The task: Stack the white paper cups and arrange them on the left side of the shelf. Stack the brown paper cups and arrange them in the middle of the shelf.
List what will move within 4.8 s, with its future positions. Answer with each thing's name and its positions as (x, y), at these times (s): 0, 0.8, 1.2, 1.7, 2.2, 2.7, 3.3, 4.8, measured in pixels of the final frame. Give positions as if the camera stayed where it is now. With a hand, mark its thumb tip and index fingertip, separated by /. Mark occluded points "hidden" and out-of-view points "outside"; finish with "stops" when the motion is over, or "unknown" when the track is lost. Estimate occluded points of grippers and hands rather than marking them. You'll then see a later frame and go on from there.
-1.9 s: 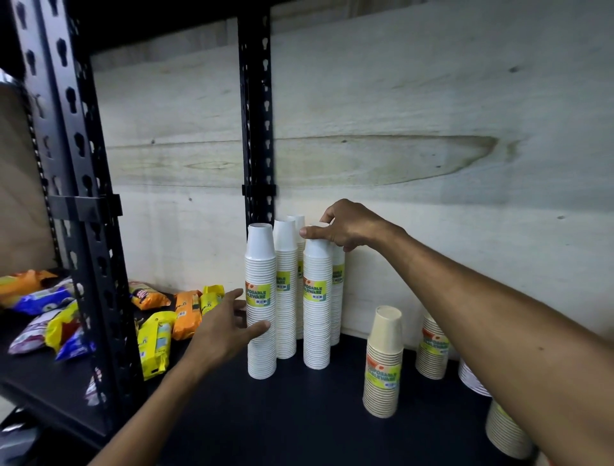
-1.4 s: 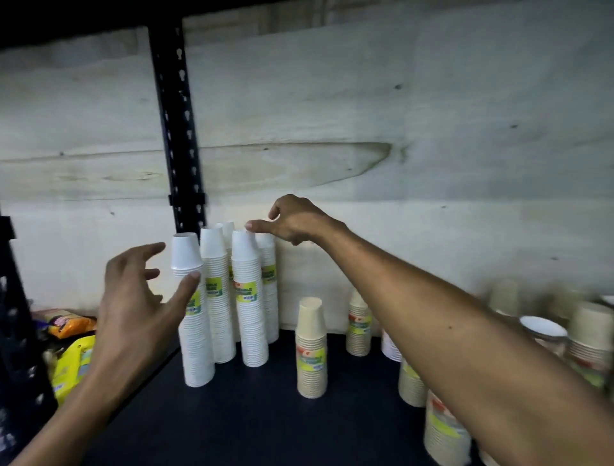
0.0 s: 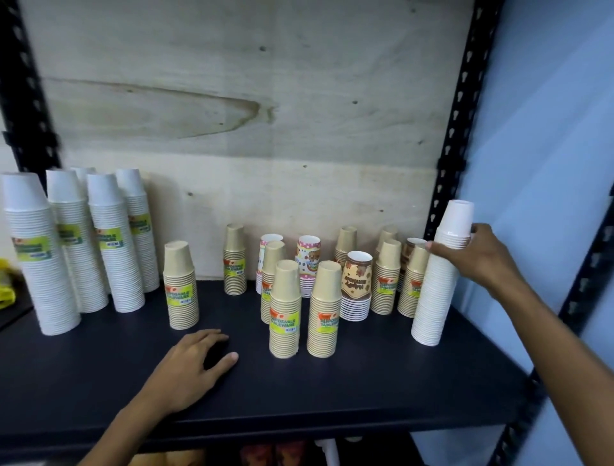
tall white paper cup stack: (441, 274) (420, 151) (291, 160) (154, 213) (99, 258) (100, 260) (105, 260) (98, 259)
left hand: (235, 354)/(231, 332) (233, 353)/(229, 337) (210, 349)/(207, 335) (115, 361)/(108, 348) (56, 344)/(35, 338) (66, 324)/(40, 299) (69, 323)/(50, 300) (195, 309)/(166, 277)
right hand: (422, 243)/(455, 234) (408, 81)/(424, 98) (270, 82)/(289, 107) (116, 139)/(143, 153) (64, 215)/(104, 202) (74, 250)/(114, 227) (94, 310)/(122, 283) (236, 231)/(226, 215)

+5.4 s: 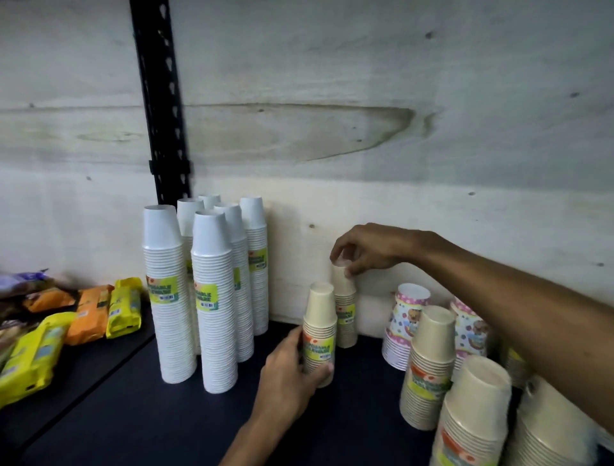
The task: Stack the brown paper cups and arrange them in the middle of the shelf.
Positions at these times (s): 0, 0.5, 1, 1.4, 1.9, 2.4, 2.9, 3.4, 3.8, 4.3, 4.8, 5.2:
brown paper cup stack: (319, 333) (326, 330) (330, 327) (337, 323) stops
brown paper cup stack: (344, 304) (344, 304) (341, 290) stops
brown paper cup stack: (472, 415) (472, 415) (472, 415) (472, 415) (472, 415) (467, 443) (371, 410) (312, 374) (319, 368) stops
brown paper cup stack: (552, 428) (552, 428) (552, 428) (552, 428) (552, 428) outside outside (396, 369) (385, 314) (375, 312) (378, 314) (410, 321)
left hand: (333, 365)/(311, 323) (340, 362)/(315, 318) (343, 357)/(323, 317) (337, 359)/(297, 309) (458, 343)/(429, 315) (520, 408)/(491, 349) (397, 368)/(381, 329) (329, 338)/(306, 289) (332, 334)/(319, 299) (333, 331)/(323, 295) (331, 344)/(322, 291) (336, 350)/(312, 285)
right hand: (347, 275)/(332, 258) (348, 275)/(331, 259) (349, 276)/(328, 262) (351, 271)/(328, 254) (499, 276)/(501, 286) outside/(576, 389) (565, 426)/(525, 376) (404, 305)/(385, 279) (381, 275)/(376, 258) (371, 281)/(366, 261) (373, 275)/(369, 257) (402, 307)/(407, 303)

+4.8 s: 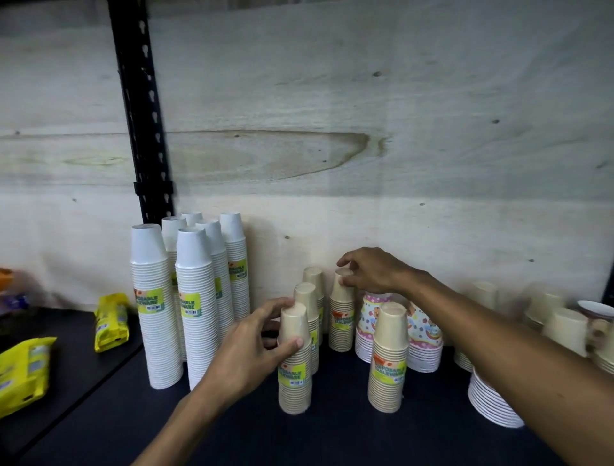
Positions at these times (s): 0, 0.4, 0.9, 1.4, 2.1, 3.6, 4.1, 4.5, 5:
brown paper cup stack: (342, 311) (355, 306) stops
brown paper cup stack: (388, 357) (390, 364) (360, 347) (347, 334) (350, 300) stops
brown paper cup stack: (566, 331) (566, 331) (566, 331) (566, 331) (566, 331) (606, 392) (555, 407) (395, 385) (344, 379)
left hand: (301, 340)/(293, 294) (305, 345)/(285, 290) (286, 451)/(267, 392) (286, 450)/(269, 392) outside/(278, 428) (395, 457)/(383, 425) outside/(365, 444) outside/(314, 445) (295, 419)/(264, 374)
right hand: (341, 278)/(339, 263) (361, 304)/(368, 301) (359, 313)/(352, 291) (342, 300)/(335, 278) (367, 318)/(360, 284) (586, 335)/(594, 308) (520, 329)/(530, 306) (382, 327)/(393, 307) (335, 335)/(347, 310)

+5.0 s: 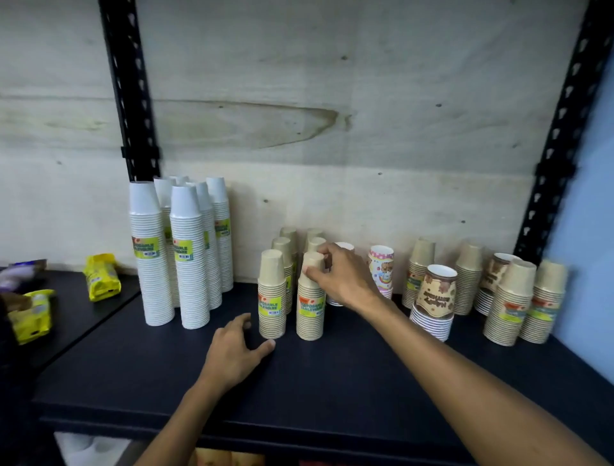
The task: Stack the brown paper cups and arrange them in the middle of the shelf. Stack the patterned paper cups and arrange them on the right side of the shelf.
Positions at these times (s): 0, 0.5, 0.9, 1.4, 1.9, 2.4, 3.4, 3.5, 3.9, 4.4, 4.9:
brown paper cup stack: (272, 294) (274, 292) (274, 291) (277, 291) (296, 283) stops
brown paper cup stack: (311, 297) (310, 294) (308, 294) (309, 294) (322, 289) stops
pink patterned cup stack: (342, 252) (342, 252) (342, 252) (342, 252) (342, 252) (342, 252) (349, 274) (346, 274) (342, 277) (359, 240) (465, 311)
pink patterned cup stack: (381, 271) (381, 271) (381, 271) (381, 271) (381, 271) (379, 278) (397, 276) (396, 273) (397, 262) (443, 222) (581, 308)
left hand: (272, 341)/(246, 312) (281, 331)/(265, 306) (282, 330)/(267, 302) (283, 330)/(268, 302) (274, 344)/(258, 326) (281, 351)/(263, 336) (369, 246)/(355, 225) (364, 253)/(355, 230) (349, 265)/(354, 243) (373, 229)/(374, 202) (493, 295)/(468, 257)
right hand: (305, 270)/(316, 254) (303, 316)/(316, 287) (304, 322)/(316, 294) (306, 320)/(319, 298) (347, 279)/(357, 261) (347, 266)/(358, 247) (377, 271)/(378, 252) (377, 267)/(379, 249) (381, 258)/(383, 238) (424, 214)/(432, 187) (539, 284)/(539, 251)

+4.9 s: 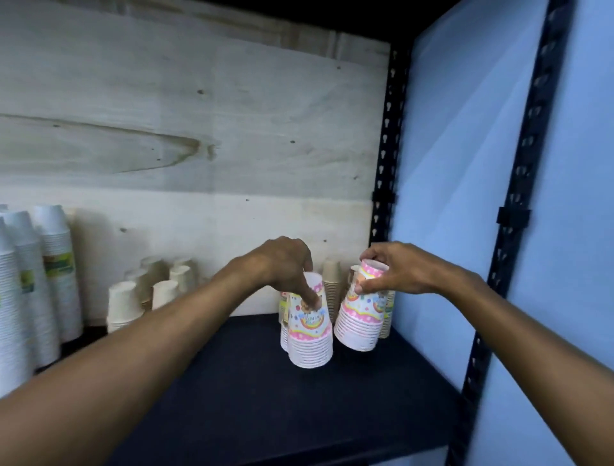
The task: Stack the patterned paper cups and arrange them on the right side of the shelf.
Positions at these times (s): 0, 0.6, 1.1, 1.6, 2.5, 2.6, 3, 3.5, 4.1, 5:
pink patterned cup stack: (309, 322) (347, 342) (343, 338) stops
pink patterned cup stack: (364, 306) (402, 347) (393, 345) stops
brown paper cup stack: (361, 300) (361, 300) (361, 300) (361, 303) (350, 236) (337, 226) (247, 225) (157, 306) (123, 345) (127, 340)
brown paper cup stack: (387, 315) (387, 315) (387, 315) (383, 300) (379, 227) (366, 221) (291, 217) (226, 272) (187, 288) (156, 274)
left hand: (321, 305)/(309, 273) (364, 330)/(349, 306) (372, 274)/(349, 266) (371, 281)/(356, 269) (355, 204)/(345, 201) (341, 192)/(331, 190) (248, 183)/(241, 181) (157, 262)/(160, 244) (121, 309)/(134, 284) (124, 307)/(138, 282)
right hand: (356, 290)/(361, 262) (388, 336)/(388, 300) (387, 263)/(393, 257) (378, 272)/(386, 269) (373, 199)/(381, 189) (362, 191)/(371, 180) (296, 185)/(308, 175) (243, 237)/(254, 237) (213, 262)/(225, 256) (205, 255)/(218, 248)

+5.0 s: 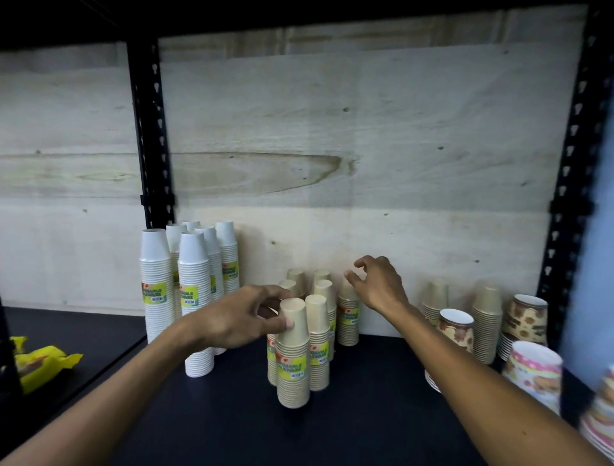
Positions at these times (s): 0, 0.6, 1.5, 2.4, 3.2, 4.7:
brown paper cup stack: (293, 353) (364, 371) (353, 336) (354, 333) (367, 335) (367, 335)
brown paper cup stack: (485, 324) (485, 324) (485, 324) (485, 324) (487, 329) (391, 341)
left hand: (292, 320)/(299, 297) (343, 305)/(343, 282) (288, 419)/(274, 388) (280, 417)/(269, 384) stops
right hand: (347, 271)/(357, 265) (339, 358)/(340, 317) (349, 331)/(364, 311) (349, 355)/(364, 336) (465, 290)/(485, 287) (369, 281)/(387, 274)

